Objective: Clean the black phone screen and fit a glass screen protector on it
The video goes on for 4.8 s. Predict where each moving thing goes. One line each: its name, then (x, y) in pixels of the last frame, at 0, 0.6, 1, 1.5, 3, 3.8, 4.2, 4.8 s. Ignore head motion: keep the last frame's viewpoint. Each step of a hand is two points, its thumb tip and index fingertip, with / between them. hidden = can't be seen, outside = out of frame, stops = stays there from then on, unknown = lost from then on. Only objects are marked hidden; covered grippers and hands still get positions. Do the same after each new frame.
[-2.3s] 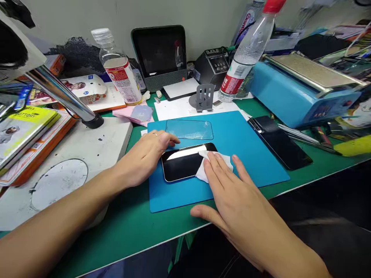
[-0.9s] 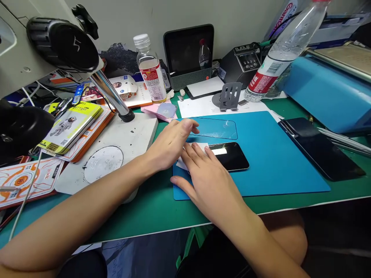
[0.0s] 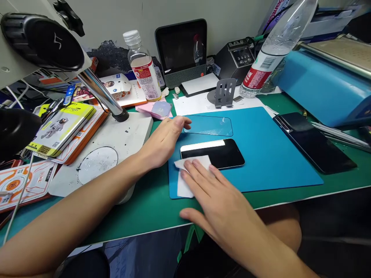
white cleaning wipe: (191, 175) (203, 168) (202, 168) (202, 167) (242, 171) (230, 151) (219, 162) (207, 166)
left hand: (184, 114)/(193, 124) (187, 113)/(193, 130) (185, 115)/(195, 127) (187, 116)/(195, 126) (206, 184)/(209, 143) (201, 173)/(206, 144) (201, 173)/(207, 143) (184, 122)/(199, 125)
right hand: (182, 203)/(183, 168) (194, 190)/(188, 167) (190, 193)/(186, 167) (192, 193)/(188, 166) (231, 194)/(231, 160) (206, 174)/(217, 142) (188, 218)/(207, 155) (190, 207)/(192, 163)

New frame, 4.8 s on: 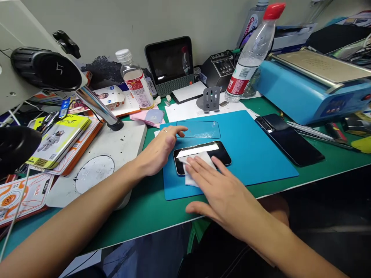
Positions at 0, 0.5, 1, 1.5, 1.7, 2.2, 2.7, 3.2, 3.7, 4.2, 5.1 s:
white cleaning wipe: (197, 168) (184, 173) (224, 168) (219, 157) (218, 161) (183, 159) (220, 156) (251, 147) (254, 153) stops
left hand: (171, 131)/(188, 130) (169, 125)/(185, 131) (176, 132)/(187, 139) (179, 133)/(189, 142) (179, 133)/(190, 141) (177, 129)/(188, 140) (176, 133)/(188, 140) (175, 132)/(187, 136) (161, 120)/(166, 115) (169, 123)/(173, 119) (181, 115)/(187, 123)
right hand: (183, 206)/(184, 166) (167, 222)/(171, 173) (215, 203)/(213, 163) (198, 186)/(209, 150) (194, 193)/(208, 154) (166, 221)/(172, 160) (207, 182)/(210, 145) (250, 152)/(242, 132) (203, 132)/(198, 112) (198, 138)/(189, 118) (203, 125)/(189, 112)

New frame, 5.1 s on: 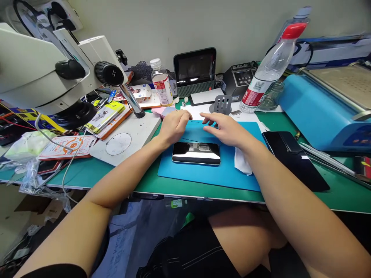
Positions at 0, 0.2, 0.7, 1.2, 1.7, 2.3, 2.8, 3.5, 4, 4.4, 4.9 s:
clear glass screen protector: (200, 129) (203, 128) (204, 120) (207, 116) (206, 125) (204, 127) (209, 112) (210, 104) (206, 106) (204, 118) (200, 123)
left hand: (186, 115)/(191, 122) (188, 116)/(193, 121) (178, 112)/(181, 113) (184, 104)/(192, 122) (185, 111)/(191, 125) (192, 125)/(192, 118) (210, 138)/(202, 114) (201, 123)/(201, 117) (178, 105)/(192, 115) (204, 122)/(193, 110) (191, 139)/(188, 118)
right hand: (204, 127)/(196, 114) (207, 125)/(198, 115) (211, 114)/(209, 104) (214, 111)/(214, 100) (210, 114)/(207, 106) (201, 135)/(196, 120) (207, 123)/(205, 98) (226, 105)/(219, 91) (224, 97)/(222, 106) (226, 100)/(226, 108) (220, 110)/(224, 119)

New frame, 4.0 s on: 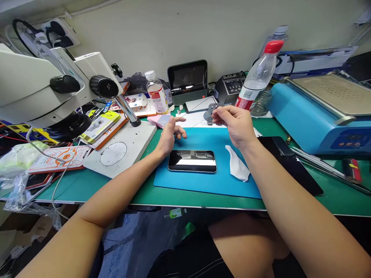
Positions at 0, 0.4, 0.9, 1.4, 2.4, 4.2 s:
clear glass screen protector: (198, 114) (197, 125) (193, 130) (192, 138) (193, 155) (195, 158)
left hand: (171, 114)/(186, 122) (197, 129)/(187, 118) (186, 146)/(182, 125) (182, 153)/(185, 132) (183, 165)/(187, 147) (175, 172)/(184, 150)
right hand: (215, 106)/(214, 113) (217, 108)/(218, 116) (212, 118)/(216, 126) (197, 139)/(197, 122) (207, 169)/(195, 139) (209, 170)/(195, 143)

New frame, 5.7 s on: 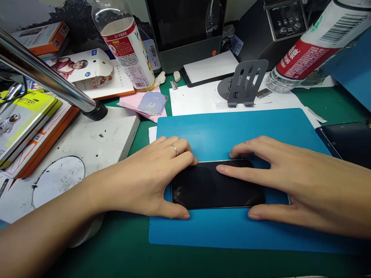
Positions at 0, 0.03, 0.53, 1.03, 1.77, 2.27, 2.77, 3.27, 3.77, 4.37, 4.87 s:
left hand: (190, 213)/(192, 172) (190, 213)/(192, 172) (190, 213)/(192, 173) (190, 212)/(190, 174) (191, 216)/(191, 173) (186, 218)/(191, 171) (186, 210)/(194, 171) (189, 207)/(192, 176) (188, 208)/(193, 176) (188, 205)/(192, 176) (190, 207)/(194, 176)

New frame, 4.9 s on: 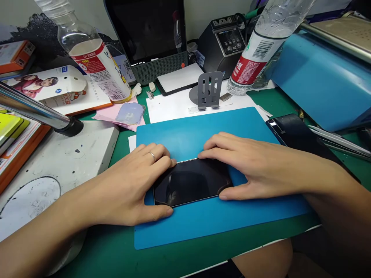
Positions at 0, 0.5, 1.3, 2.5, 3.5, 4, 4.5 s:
left hand: (171, 204)/(172, 175) (171, 205)/(174, 171) (146, 153)/(158, 151) (152, 167)/(151, 167) (157, 185)/(148, 171) stops
right hand: (221, 194)/(201, 163) (222, 199)/(198, 160) (217, 151)/(214, 150) (216, 148)/(211, 148) stops

